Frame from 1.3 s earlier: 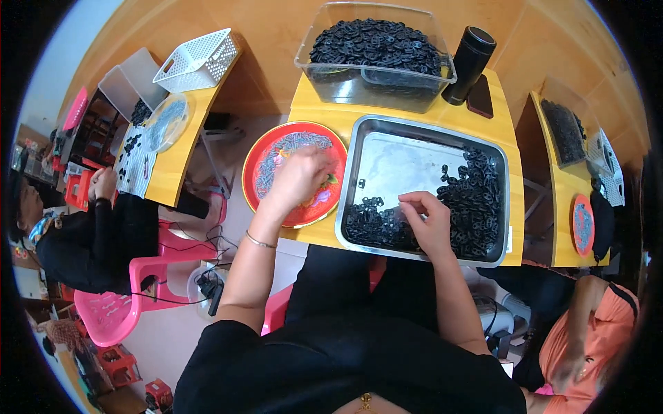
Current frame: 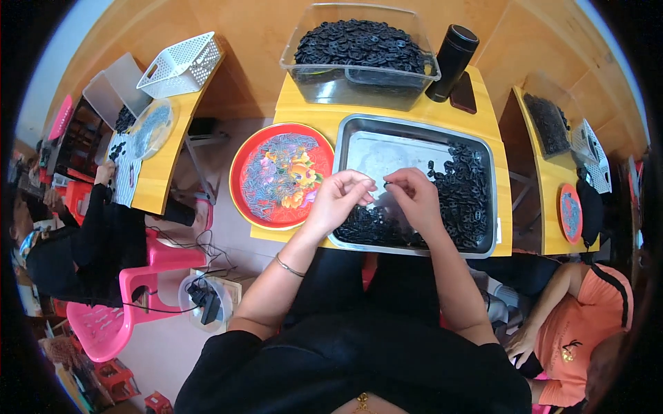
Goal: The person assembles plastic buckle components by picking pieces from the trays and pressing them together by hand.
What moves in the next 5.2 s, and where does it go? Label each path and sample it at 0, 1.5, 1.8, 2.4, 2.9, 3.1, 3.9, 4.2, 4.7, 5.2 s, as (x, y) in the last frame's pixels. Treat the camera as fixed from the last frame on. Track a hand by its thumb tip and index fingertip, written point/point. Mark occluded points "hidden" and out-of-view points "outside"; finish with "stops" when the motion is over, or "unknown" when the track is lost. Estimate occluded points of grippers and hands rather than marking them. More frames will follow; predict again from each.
small black buckle insert: (386, 185) (390, 194) (390, 194) (391, 192) (401, 187) (419, 184) (427, 181) (424, 180) (406, 189) (402, 191)
black oval buckle frame: hidden hidden hidden hidden hidden hidden hidden (400, 226) (392, 185) (393, 188)
left hand: (369, 178)/(374, 182) (387, 191)/(388, 190) (386, 194)/(386, 194) (385, 189)/(387, 191) (388, 191)/(389, 187) (397, 216)/(404, 203) (409, 224)/(409, 218) (401, 229)/(405, 222) (392, 187)/(392, 179) (389, 189)/(391, 179)
right hand: (390, 187)/(387, 178) (398, 195)/(397, 186) (396, 196)/(394, 187) (397, 195)/(395, 187) (406, 190)/(403, 182) (425, 185)/(423, 178) (431, 182)/(433, 173) (429, 183)/(430, 173) (410, 192)/(410, 181) (406, 194)/(405, 186)

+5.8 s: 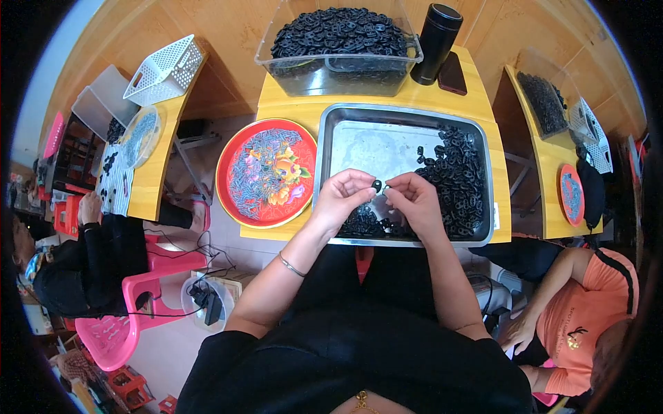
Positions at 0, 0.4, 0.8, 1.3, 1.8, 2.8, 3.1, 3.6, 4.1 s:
small black buckle insert: (385, 187) (380, 190) (380, 192) (380, 193) (380, 192) (380, 202) (380, 201) hidden hidden
black oval buckle frame: (376, 185) (374, 188) (376, 190) (378, 192) (378, 191) (379, 202) (379, 201) hidden hidden
left hand: (376, 188)/(375, 178) (371, 191)/(372, 180) (373, 193)/(373, 184) (374, 195)/(376, 185) (375, 195)/(376, 185) (374, 196)/(371, 182) (374, 195)/(372, 183) (354, 116)/(354, 109) (295, 114)/(296, 107)
right hand: (390, 190)/(391, 183) (383, 193)/(387, 185) (384, 194)/(388, 190) (386, 194)/(389, 192) (385, 193)/(391, 191) (377, 210)/(382, 195) (376, 208)/(383, 195) (387, 192)/(388, 177) (384, 190)/(383, 188)

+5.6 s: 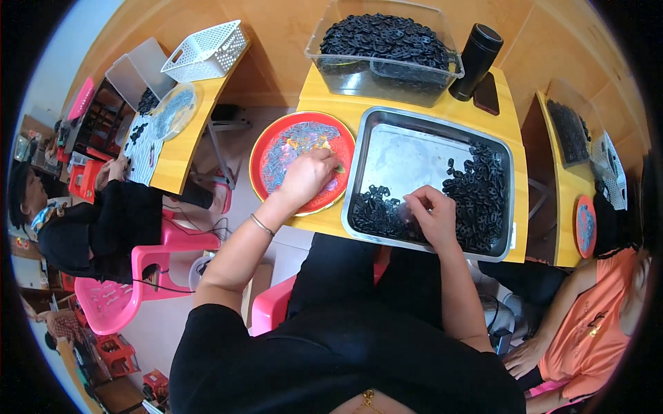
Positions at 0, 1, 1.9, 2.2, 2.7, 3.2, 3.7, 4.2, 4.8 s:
left hand: (332, 168)/(332, 167) (334, 157)/(336, 147) (387, 163)/(398, 159) (397, 172)/(404, 169) (400, 184)/(402, 176) (400, 190)/(403, 176) (400, 179)/(402, 171) (404, 186)/(404, 189) (404, 189)/(406, 186)
right hand: (411, 196)/(414, 198) (410, 198)/(414, 200) (402, 201)/(402, 192) (414, 195)/(414, 188) (415, 191)/(416, 181) (411, 194)/(414, 186) stops

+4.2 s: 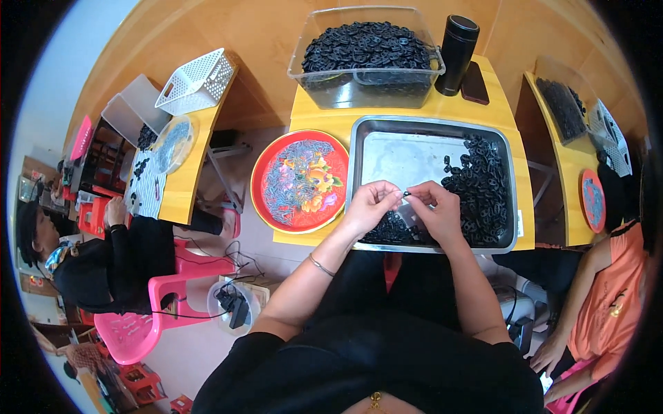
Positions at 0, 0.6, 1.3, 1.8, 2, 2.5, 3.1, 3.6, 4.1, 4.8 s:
small black buckle insert: (406, 194) (409, 193) (423, 188) (426, 185) (434, 186) (440, 184) (425, 184) (418, 185) (422, 186) (409, 190)
left hand: (403, 191)/(404, 194) (404, 194)/(406, 190) (446, 165)/(458, 149) (438, 207)/(443, 200) (438, 212)/(439, 211) (420, 213)/(424, 205) (404, 193)/(409, 177) (403, 186)/(407, 180) (409, 216)/(409, 205) (399, 187)/(404, 175)
right hand: (413, 195)/(414, 189) (414, 195)/(415, 190) (432, 189)/(434, 184) (434, 189)/(435, 183) (439, 189)/(441, 183) (442, 186)/(445, 181) (430, 186)/(432, 177) (425, 187)/(423, 182) (428, 186)/(427, 179) (416, 193)/(413, 183)

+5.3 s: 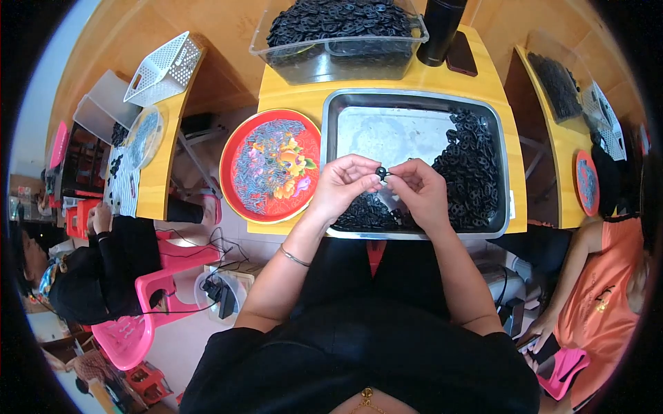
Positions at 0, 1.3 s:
right hand: (393, 177)/(395, 169) (386, 191)/(386, 173)

